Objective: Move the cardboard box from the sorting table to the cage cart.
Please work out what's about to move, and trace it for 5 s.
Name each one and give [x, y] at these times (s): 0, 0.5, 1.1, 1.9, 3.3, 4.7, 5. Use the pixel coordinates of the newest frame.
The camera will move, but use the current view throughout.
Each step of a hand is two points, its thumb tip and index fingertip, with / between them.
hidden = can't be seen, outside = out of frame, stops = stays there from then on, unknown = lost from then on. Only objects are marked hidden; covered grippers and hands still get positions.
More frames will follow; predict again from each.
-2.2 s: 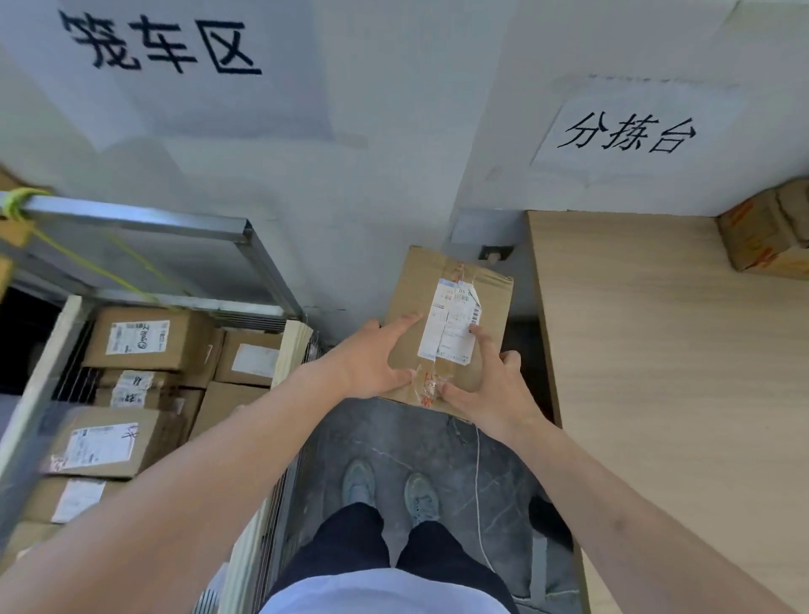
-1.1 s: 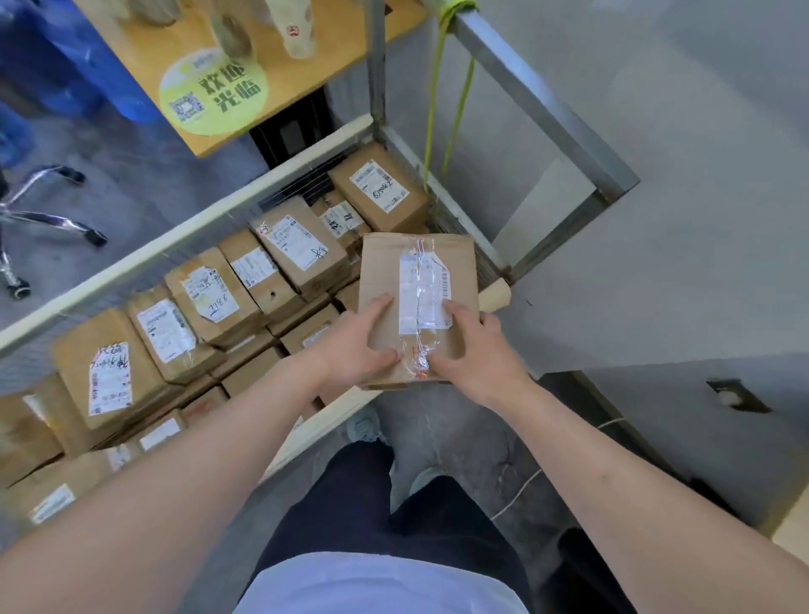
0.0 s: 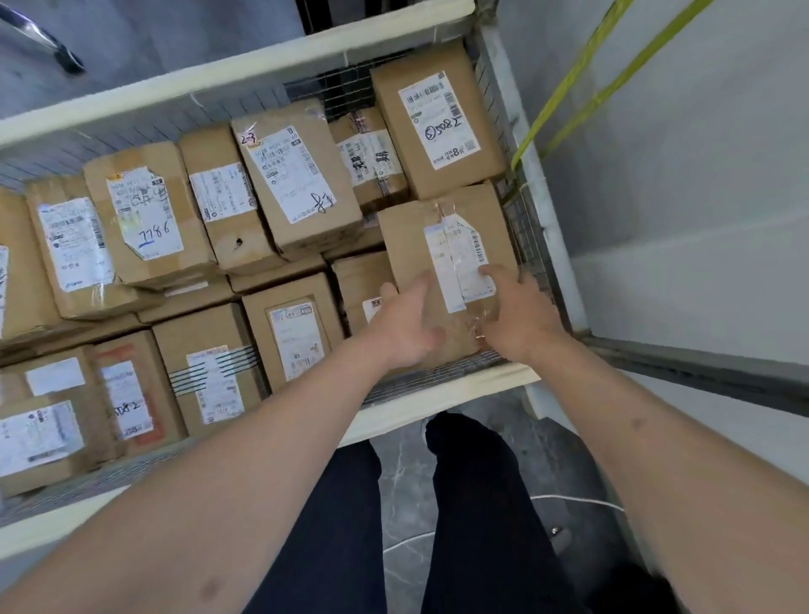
large taped cardboard box: [453, 272] [470, 272] [487, 276] stops
left hand: [440, 327]/[435, 268] [429, 327]/[444, 282] [405, 307]/[431, 263] [499, 332]/[596, 56] unknown
right hand: [481, 320]/[483, 268] [475, 307]/[490, 261] [454, 296]/[459, 260] unknown

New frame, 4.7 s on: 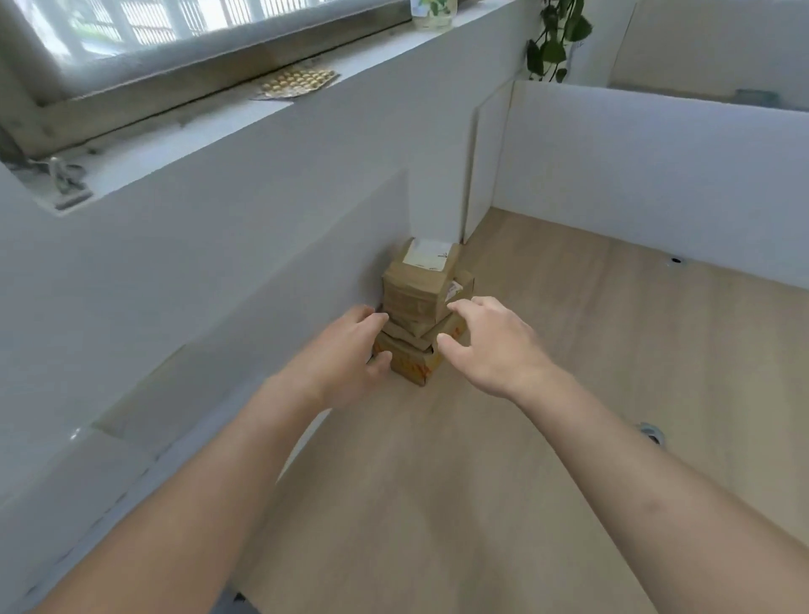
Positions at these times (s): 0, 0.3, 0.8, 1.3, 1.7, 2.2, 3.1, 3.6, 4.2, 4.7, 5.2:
small cube-shaped cardboard box: [421, 276] [421, 276] [433, 271] [497, 288] [501, 312] [497, 336] [436, 536] outside outside outside outside
small narrow cardboard box: [445, 304] [445, 304] [445, 304] [416, 272] [423, 283] [412, 305] outside outside outside hidden hidden
left hand: [392, 348]/[385, 307] [382, 317]/[380, 289] [384, 323]/[385, 307] [423, 310]/[419, 285] [437, 323]/[431, 286] [425, 353]/[411, 309] outside/[300, 583] outside outside unknown
right hand: [440, 333]/[449, 307] [414, 286]/[432, 262] [385, 275]/[447, 252] [444, 289]/[502, 264] [452, 319]/[506, 288] [448, 363]/[504, 316] outside/[440, 532] outside outside outside unknown

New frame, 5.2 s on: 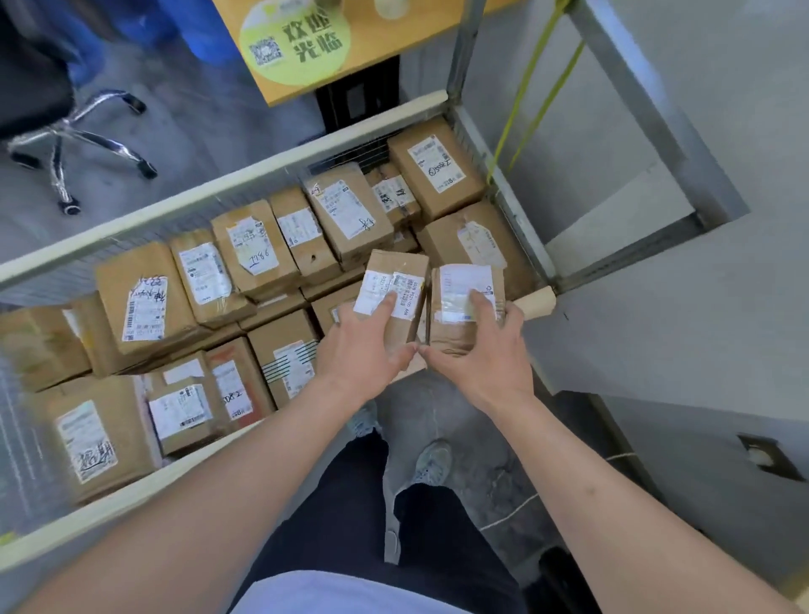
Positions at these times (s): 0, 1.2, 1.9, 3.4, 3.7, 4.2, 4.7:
small cube-shaped cardboard box: [466, 304] [416, 278] [415, 279] [415, 279] [415, 279] hidden hidden
small narrow cardboard box: [391, 296] [371, 297] [375, 298] [375, 298] [375, 298] hidden hidden
left hand: [418, 340]/[387, 287] [401, 326]/[370, 285] [379, 306]/[378, 279] outside unknown
right hand: [417, 346]/[475, 291] [403, 312]/[412, 269] [408, 294]/[400, 275] outside unknown

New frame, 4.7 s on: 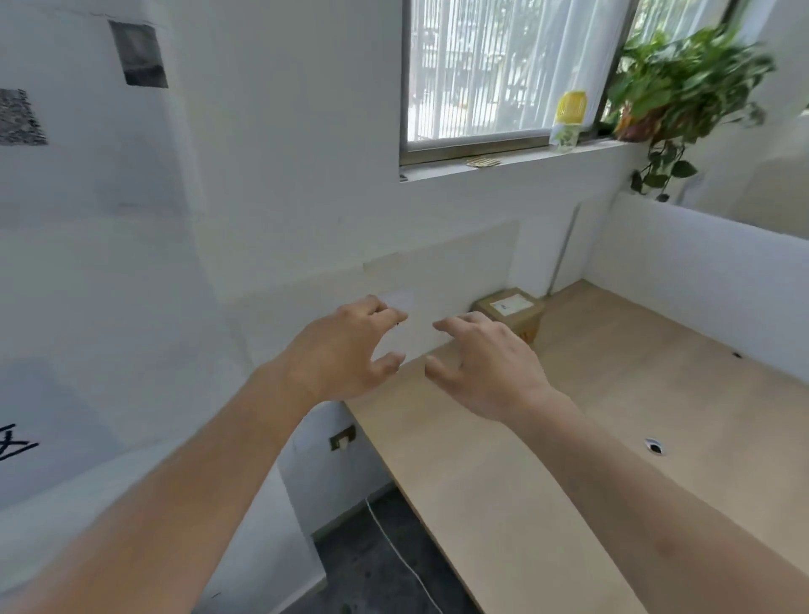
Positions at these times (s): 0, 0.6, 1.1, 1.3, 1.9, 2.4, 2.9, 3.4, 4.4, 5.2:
flat cardboard box marked 7786: [509, 308] [509, 308] [509, 308] [509, 308] [521, 307] [542, 318] [558, 338] [571, 338] [482, 404] [378, 506]
cardboard box with red-printed tape: [521, 330] [521, 330] [521, 330] [521, 330] [521, 330] [501, 313] [507, 325] [502, 322] [401, 396] [275, 554]
left hand: [404, 346]/[409, 304] [474, 320]/[478, 298] [482, 304]/[487, 295] [485, 310]/[488, 303] [478, 314]/[489, 307] [500, 321]/[496, 308] [514, 345]/[505, 317] [510, 346]/[499, 313] [429, 432]/[384, 385] [323, 590]/[257, 540]
right hand: [425, 353]/[436, 318] [497, 329]/[508, 321] [495, 305]/[506, 306] [499, 310]/[508, 309] [499, 309]/[528, 315] [510, 317]/[544, 310] [521, 339]/[559, 331] [530, 341]/[572, 331] [444, 435]/[478, 397] [340, 577]/[372, 500]

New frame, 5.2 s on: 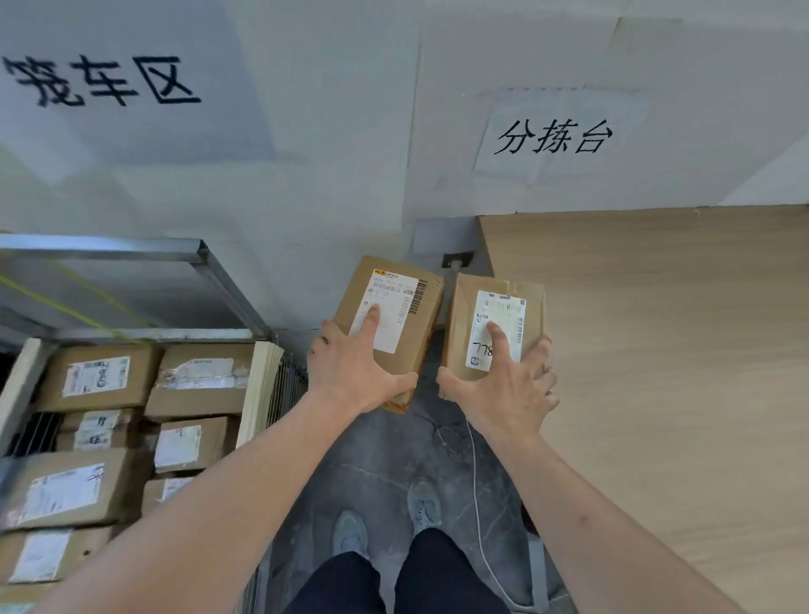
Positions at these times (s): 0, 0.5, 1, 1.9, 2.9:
flat cardboard box marked 7786: [496, 334] [372, 347] [189, 485] outside [152, 599]
cardboard box with red-printed tape: [387, 324] [268, 403] outside outside outside
left hand: [419, 376]/[371, 304] [335, 422]/[247, 385] [194, 579]/outside outside outside
right hand: [438, 374]/[494, 326] [343, 407]/[370, 337] [198, 562]/[202, 463] outside outside/[176, 586]

